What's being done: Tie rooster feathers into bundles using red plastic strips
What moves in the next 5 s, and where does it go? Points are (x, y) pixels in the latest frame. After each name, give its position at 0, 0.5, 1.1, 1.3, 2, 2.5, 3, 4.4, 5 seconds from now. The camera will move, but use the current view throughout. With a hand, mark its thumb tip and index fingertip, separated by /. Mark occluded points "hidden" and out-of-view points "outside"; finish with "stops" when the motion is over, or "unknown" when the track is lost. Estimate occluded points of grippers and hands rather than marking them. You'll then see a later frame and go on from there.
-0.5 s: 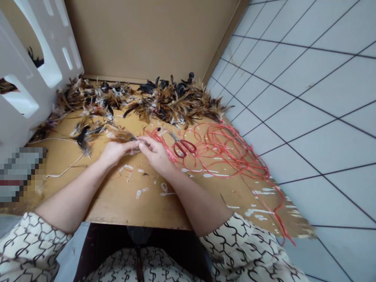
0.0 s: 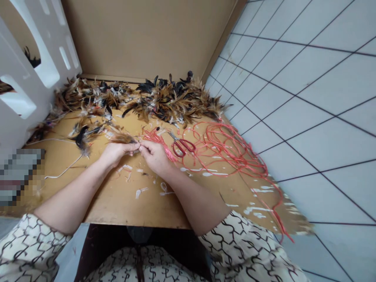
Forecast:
small bundle of brown feathers: (126, 139) (137, 135) (139, 141) (138, 145) (128, 138) (125, 137) (129, 142) (140, 135) (149, 137)
left hand: (145, 145)/(137, 144) (125, 128)/(122, 126) (138, 145)/(145, 144) (135, 143)/(142, 144) (131, 135)/(131, 138) (132, 132)/(128, 133) (136, 140)/(132, 139) (144, 125)/(145, 126) (152, 136)/(150, 142)
right hand: (139, 147)/(136, 154) (147, 141)/(145, 148) (143, 145)/(144, 152) (142, 144)/(142, 151) (138, 152)/(136, 154) (143, 139)/(147, 142) (136, 146)/(139, 147) (155, 142)/(152, 144) (152, 136)/(155, 137)

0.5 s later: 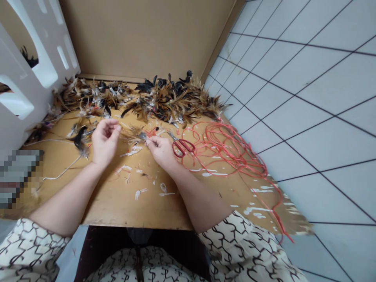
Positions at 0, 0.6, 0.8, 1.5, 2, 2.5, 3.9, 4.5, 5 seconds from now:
small bundle of brown feathers: (136, 136) (138, 142) (137, 146) (127, 139) (124, 138) (129, 143) (139, 136) (148, 137) (141, 140)
red plastic strip: hidden hidden hidden hidden hidden hidden (158, 154) (160, 151) (155, 146)
left hand: (124, 129)/(121, 126) (137, 146)/(144, 145) (134, 144)/(141, 145) (131, 136)/(130, 139) (131, 133)/(128, 134) (135, 140)/(132, 140) (143, 126)/(144, 126) (151, 137)/(149, 143) (146, 135)/(145, 138)
right hand: (146, 141)/(144, 148) (142, 145)/(143, 153) (142, 145)/(141, 152) (137, 153)/(135, 155) (143, 139)/(146, 142) (135, 147)/(138, 148) (154, 142)/(151, 145) (151, 136)/(154, 138) (148, 139)/(151, 141)

